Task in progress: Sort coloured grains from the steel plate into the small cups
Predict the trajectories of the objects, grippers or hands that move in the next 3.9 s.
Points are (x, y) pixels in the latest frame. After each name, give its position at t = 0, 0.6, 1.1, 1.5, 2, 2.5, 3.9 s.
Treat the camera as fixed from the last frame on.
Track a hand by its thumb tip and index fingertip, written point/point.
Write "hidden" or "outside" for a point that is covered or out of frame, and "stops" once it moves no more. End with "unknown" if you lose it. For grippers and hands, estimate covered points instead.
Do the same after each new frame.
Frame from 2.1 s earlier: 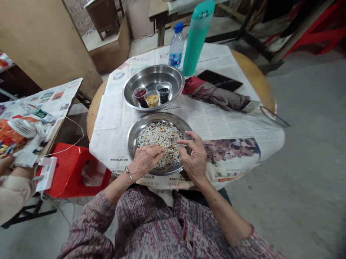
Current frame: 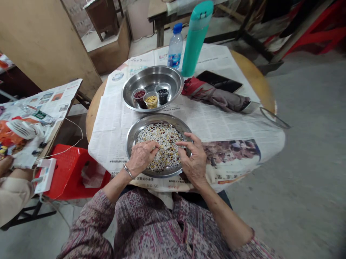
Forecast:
left hand: (158, 149)/(159, 149) (139, 95)/(140, 95) (143, 114)/(144, 114) (156, 151)/(159, 149) (158, 150)/(161, 148) (157, 150)/(160, 149) (160, 156)/(161, 153)

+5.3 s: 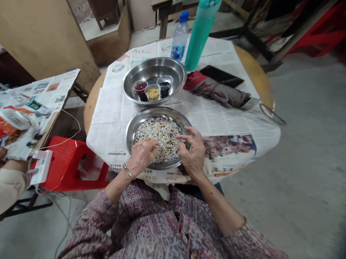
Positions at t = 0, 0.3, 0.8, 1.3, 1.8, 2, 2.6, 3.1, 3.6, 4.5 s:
left hand: (158, 147)/(160, 146) (158, 148)/(159, 147) (154, 138)/(155, 141) (150, 149)/(152, 149) (150, 149)/(152, 150) (151, 145)/(151, 147) (154, 137)/(158, 136) (156, 137)/(158, 135) (157, 136)/(158, 137) (142, 133)/(150, 133)

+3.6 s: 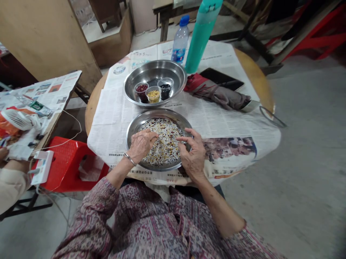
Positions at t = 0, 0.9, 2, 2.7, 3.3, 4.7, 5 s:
left hand: (157, 137)/(158, 138) (143, 135)/(151, 135) (149, 70)/(158, 81) (151, 65)/(165, 75) (128, 118)/(129, 120) (136, 124)/(137, 127) (136, 123)/(137, 126)
right hand: (181, 143)/(176, 140) (181, 144)/(176, 141) (179, 141)/(175, 139) (180, 140)/(175, 139) (180, 142)/(175, 139) (148, 161)/(142, 162) (151, 155)/(146, 156)

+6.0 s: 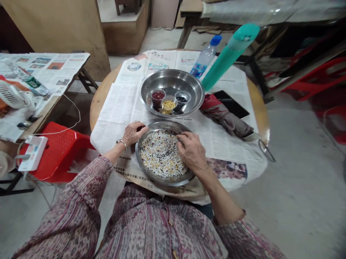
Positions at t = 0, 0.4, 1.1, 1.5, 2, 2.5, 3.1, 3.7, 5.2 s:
right hand: (178, 141)/(175, 137) (166, 166)/(162, 165) (159, 152)/(155, 153) (159, 150)/(156, 151) (168, 148)/(167, 146) (162, 140)/(158, 138) (160, 139)/(161, 141) (154, 145)/(151, 144) (167, 70)/(155, 85)

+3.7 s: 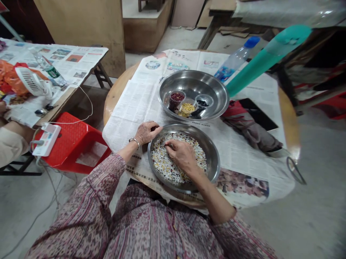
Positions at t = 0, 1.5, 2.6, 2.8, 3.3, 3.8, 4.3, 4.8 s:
right hand: (167, 146)/(164, 145) (192, 68)/(176, 84) (156, 161)/(152, 162) (157, 161)/(153, 162) (156, 161)/(155, 163) (157, 160)/(156, 162) (158, 160)/(156, 161) (157, 158)/(158, 160)

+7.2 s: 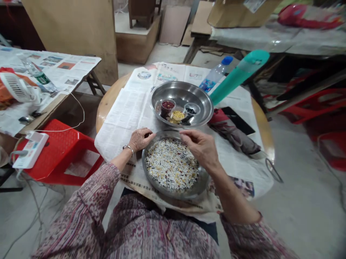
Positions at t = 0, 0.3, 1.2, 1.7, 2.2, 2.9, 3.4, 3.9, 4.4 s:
right hand: (181, 136)/(178, 134) (187, 161)/(182, 160) (170, 162)/(167, 163) (169, 162)/(167, 164) (179, 161)/(177, 162) (181, 164)/(181, 161) (182, 164)/(180, 160) (174, 165)/(171, 163) (172, 163)/(170, 163)

